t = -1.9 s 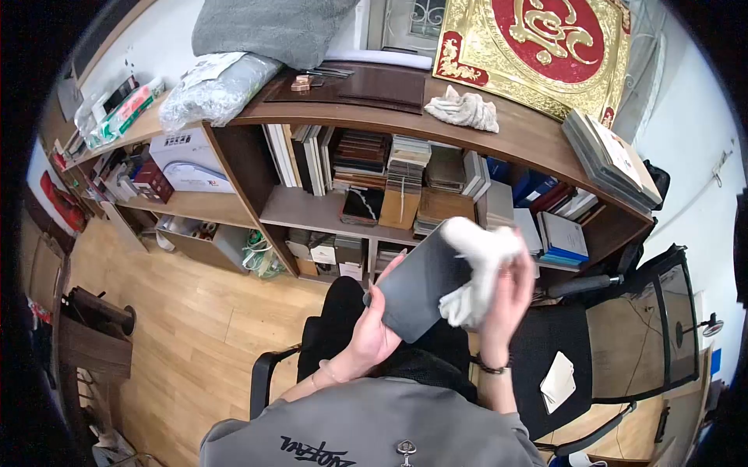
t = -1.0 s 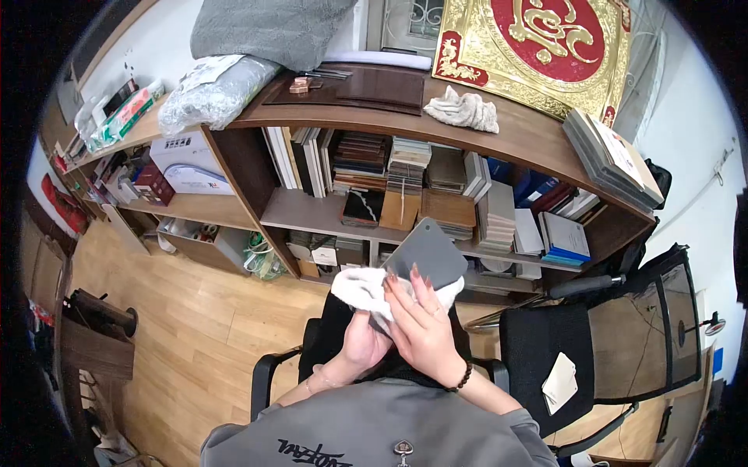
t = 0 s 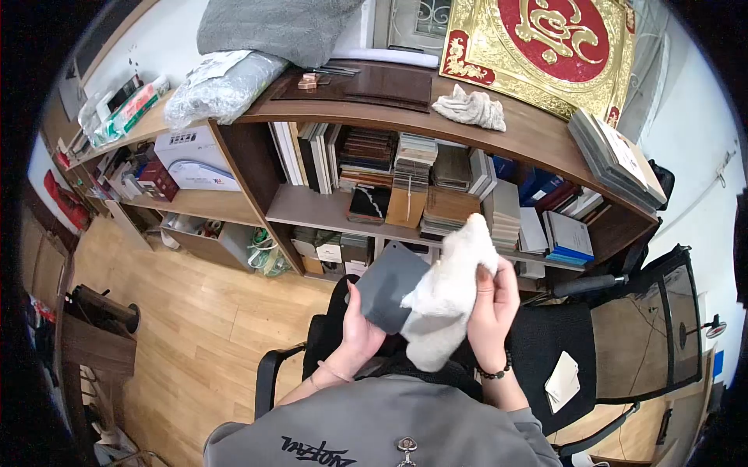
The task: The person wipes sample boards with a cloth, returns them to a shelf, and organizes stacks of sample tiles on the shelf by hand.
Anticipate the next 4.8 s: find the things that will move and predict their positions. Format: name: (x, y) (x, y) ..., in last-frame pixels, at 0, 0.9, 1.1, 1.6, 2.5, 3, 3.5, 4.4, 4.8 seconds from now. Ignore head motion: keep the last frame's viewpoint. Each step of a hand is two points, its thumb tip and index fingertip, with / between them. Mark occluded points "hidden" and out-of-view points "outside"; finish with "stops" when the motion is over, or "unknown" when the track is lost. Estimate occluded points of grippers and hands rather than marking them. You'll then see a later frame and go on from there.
white wiping cloth: (450, 292) (369, 288) (429, 237) (437, 328) (400, 256) (406, 266) (428, 268) (460, 242) (470, 261)
gray and reddish-brown sample board: (397, 290) (406, 262) (398, 283) (431, 271) (391, 255) (396, 272) (403, 285) (459, 206) (454, 206)
left hand: (351, 281)/(384, 271) (346, 284)/(379, 267) (353, 291)/(385, 269) (427, 346)/(420, 284) (355, 282)/(385, 261) (344, 286)/(381, 266) (372, 283)/(400, 271) (391, 268)/(405, 275) (387, 278)/(396, 278)
right hand: (471, 275)/(467, 263) (391, 311)/(395, 281) (412, 288)/(425, 258) (441, 291)/(441, 266) (406, 291)/(406, 255) (404, 300)/(397, 268) (436, 293)/(431, 266) (480, 214)/(471, 220) (484, 231)/(485, 246)

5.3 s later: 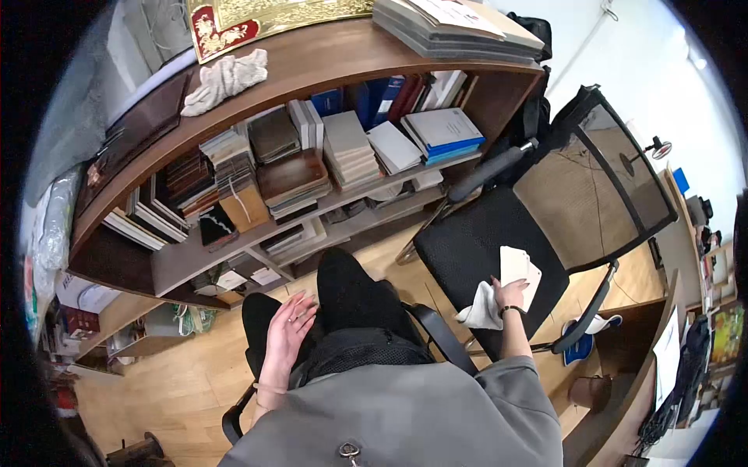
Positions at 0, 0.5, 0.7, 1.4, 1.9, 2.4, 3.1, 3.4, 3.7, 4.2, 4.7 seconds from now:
white wiping cloth: (480, 308) (454, 299) (438, 300) (288, 301) (200, 384) (214, 379) (183, 326) (183, 305) (192, 301) (245, 331) (276, 302)
cream and black sample board: (513, 270) (466, 238) (295, 274) (227, 326) (204, 325) (178, 348) (181, 356) (191, 366) (192, 368) (195, 377) (177, 367)
left hand: (289, 304)/(299, 294) (302, 315)/(311, 294) (314, 320)/(295, 273) (229, 330)/(240, 305) (213, 348)/(210, 318) (190, 366)/(206, 334) (191, 362)/(209, 328) (192, 363)/(210, 331) (196, 365)/(213, 333) (213, 356)/(229, 335) (199, 341)/(208, 321)
right hand: (501, 277)/(530, 276) (461, 266)/(468, 268) (346, 305)/(352, 296) (328, 175)/(267, 157) (225, 383)/(196, 374) (240, 374)/(202, 368) (216, 351)/(181, 323) (223, 341)/(180, 316) (222, 335)/(181, 303) (221, 316)/(206, 274) (243, 284)/(226, 269)

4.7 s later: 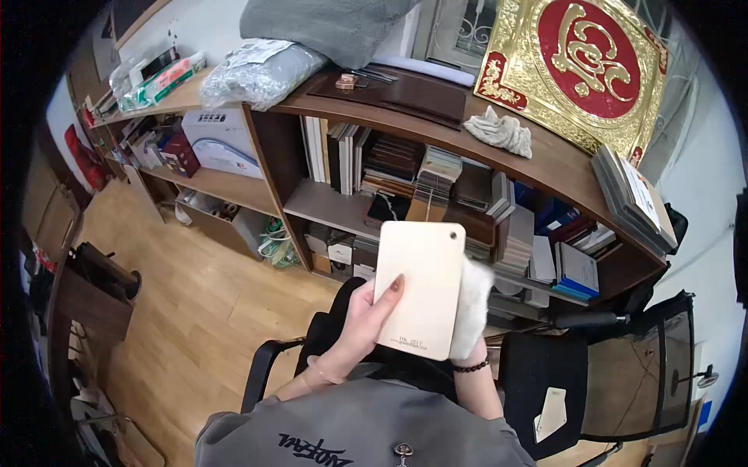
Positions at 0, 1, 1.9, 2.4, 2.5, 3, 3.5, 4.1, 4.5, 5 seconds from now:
white wiping cloth: (473, 304) (489, 293) (455, 349) (466, 256) (461, 256) (469, 272) (528, 425) (520, 421) stops
cream and black sample board: (418, 288) (438, 318) (419, 304) (476, 229) (471, 226) stops
taupe woodgrain and cream sample board: (552, 412) (552, 412) (552, 412) (552, 412) (552, 412) (552, 412) (555, 407) (557, 398) stops
left hand: (392, 282)/(402, 276) (411, 306)/(418, 304) (399, 288)/(401, 293) (371, 296)/(378, 289) (374, 296)/(380, 289) (465, 357)/(532, 397) (485, 416)/(544, 434) (483, 258)/(487, 241) (486, 247)/(495, 238) (490, 242)/(497, 238)
right hand: (466, 276)/(449, 256) (474, 273)/(450, 253) (451, 300)/(439, 302) (483, 240)/(479, 241) (478, 238)/(476, 237) (482, 251)/(476, 250) (540, 409)/(563, 414) (543, 406)/(555, 411) stops

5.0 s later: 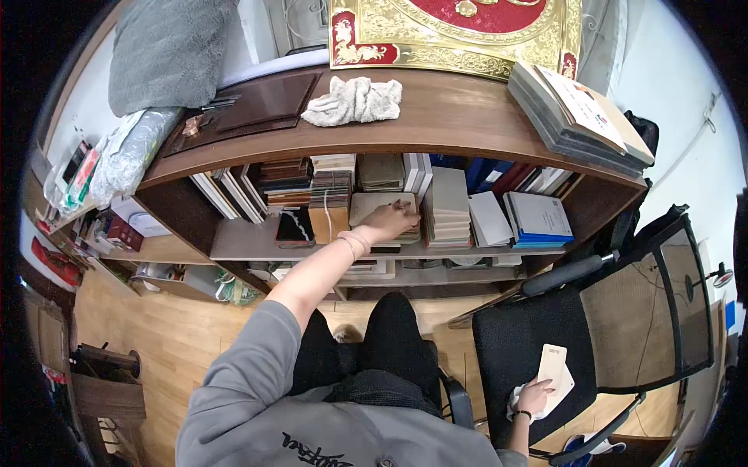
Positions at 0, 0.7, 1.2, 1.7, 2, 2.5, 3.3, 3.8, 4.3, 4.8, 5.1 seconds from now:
white wiping cloth: (517, 400) (517, 399) (517, 399) (517, 399) (517, 399) (517, 399) (517, 400) (518, 400) (524, 407) (382, 394) (368, 398)
taupe woodgrain and cream sample board: (552, 367) (552, 366) (552, 365) (552, 365) (552, 366) (552, 365) (552, 365) (552, 365) (538, 343) (266, 394) (285, 357)
left hand: (409, 226)/(417, 218) (410, 226)/(416, 219) (411, 230)/(416, 221) (399, 231)/(422, 215) (401, 230)/(424, 217) (388, 215)/(395, 200) (397, 199)/(397, 185) (397, 241)/(408, 217) (384, 311)/(390, 289) (275, 357)/(303, 338) (281, 340)/(308, 328)
right hand: (540, 378)/(555, 380) (539, 379)/(555, 380) (540, 379)/(555, 379) (539, 380)/(555, 380) (539, 379)/(555, 380) (539, 379)/(555, 379) (540, 379)/(555, 379) (540, 378)/(555, 376) (554, 365)/(549, 364) (355, 350)/(352, 343) (464, 317)/(427, 279)

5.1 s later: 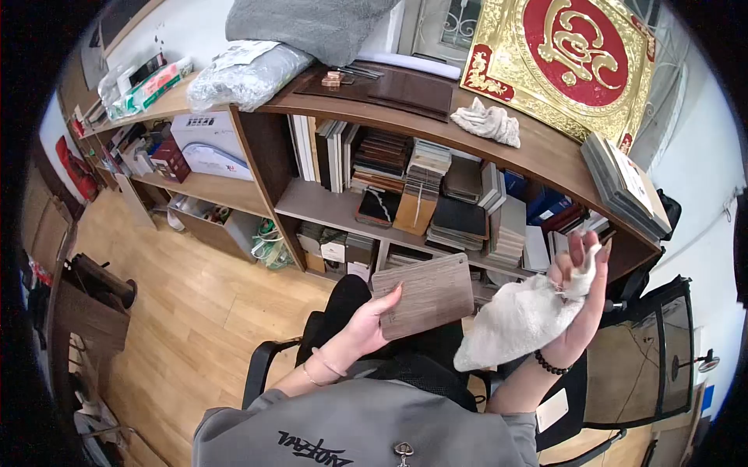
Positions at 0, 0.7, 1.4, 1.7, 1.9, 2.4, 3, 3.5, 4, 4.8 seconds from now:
white wiping cloth: (522, 318) (400, 275) (409, 300) (409, 290) (420, 265) (374, 291) (422, 262) (415, 325) (486, 285) (500, 262)
taupe woodgrain and cream sample board: (423, 297) (425, 270) (417, 274) (397, 271) (389, 278) (394, 274) (399, 270) (430, 270) (412, 256) (433, 262)
left hand: (397, 288)/(417, 285) (368, 277)/(399, 270) (379, 294)/(395, 279) (380, 291)/(393, 272) (358, 281)/(388, 264) unknown
right hand: (600, 254)/(585, 236) (383, 320)/(388, 286) outside (404, 381)/(418, 343) (395, 292)/(408, 246) (388, 303)/(375, 266) (413, 287)/(418, 252) (464, 270)/(441, 249) (499, 270)/(469, 245) (501, 267)/(467, 243)

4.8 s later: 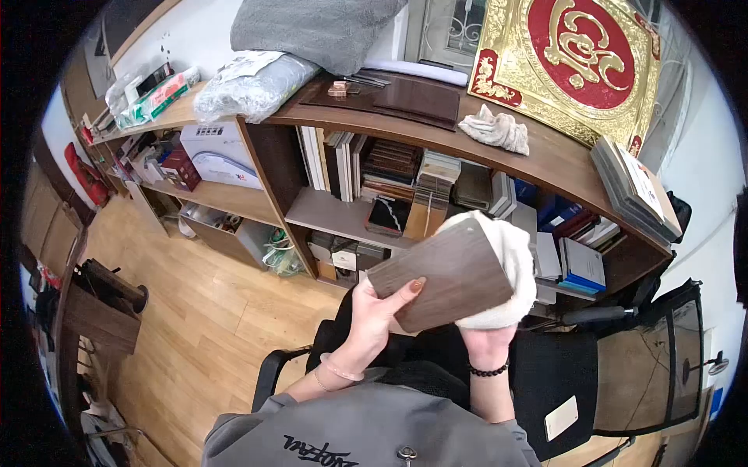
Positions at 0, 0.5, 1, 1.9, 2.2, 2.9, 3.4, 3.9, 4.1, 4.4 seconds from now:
white wiping cloth: (508, 274) (492, 275) (515, 273) (469, 278) (472, 291) (457, 290) (464, 248) (395, 299) (423, 315) (485, 278)
taupe woodgrain and cream sample board: (441, 276) (453, 269) (443, 284) (406, 271) (424, 293) (419, 317) (412, 310) (393, 317) (384, 321) (437, 280)
left hand: (402, 273)/(398, 257) (424, 306)/(422, 285) (403, 269)/(420, 262) (356, 257)/(389, 262) (367, 268)/(404, 278) (408, 320)/(426, 308) (393, 319)/(405, 310) (407, 318)/(412, 297) (390, 327)/(400, 302) (392, 301)/(406, 277)
right hand: (510, 279)/(475, 255) (467, 285)/(491, 255) (481, 275)/(508, 249) (446, 320)/(440, 299) (434, 322)/(427, 293) (470, 341)/(484, 289) (460, 286)/(482, 246) (418, 324)/(421, 287) (424, 332)/(421, 292) (453, 296)/(463, 274)

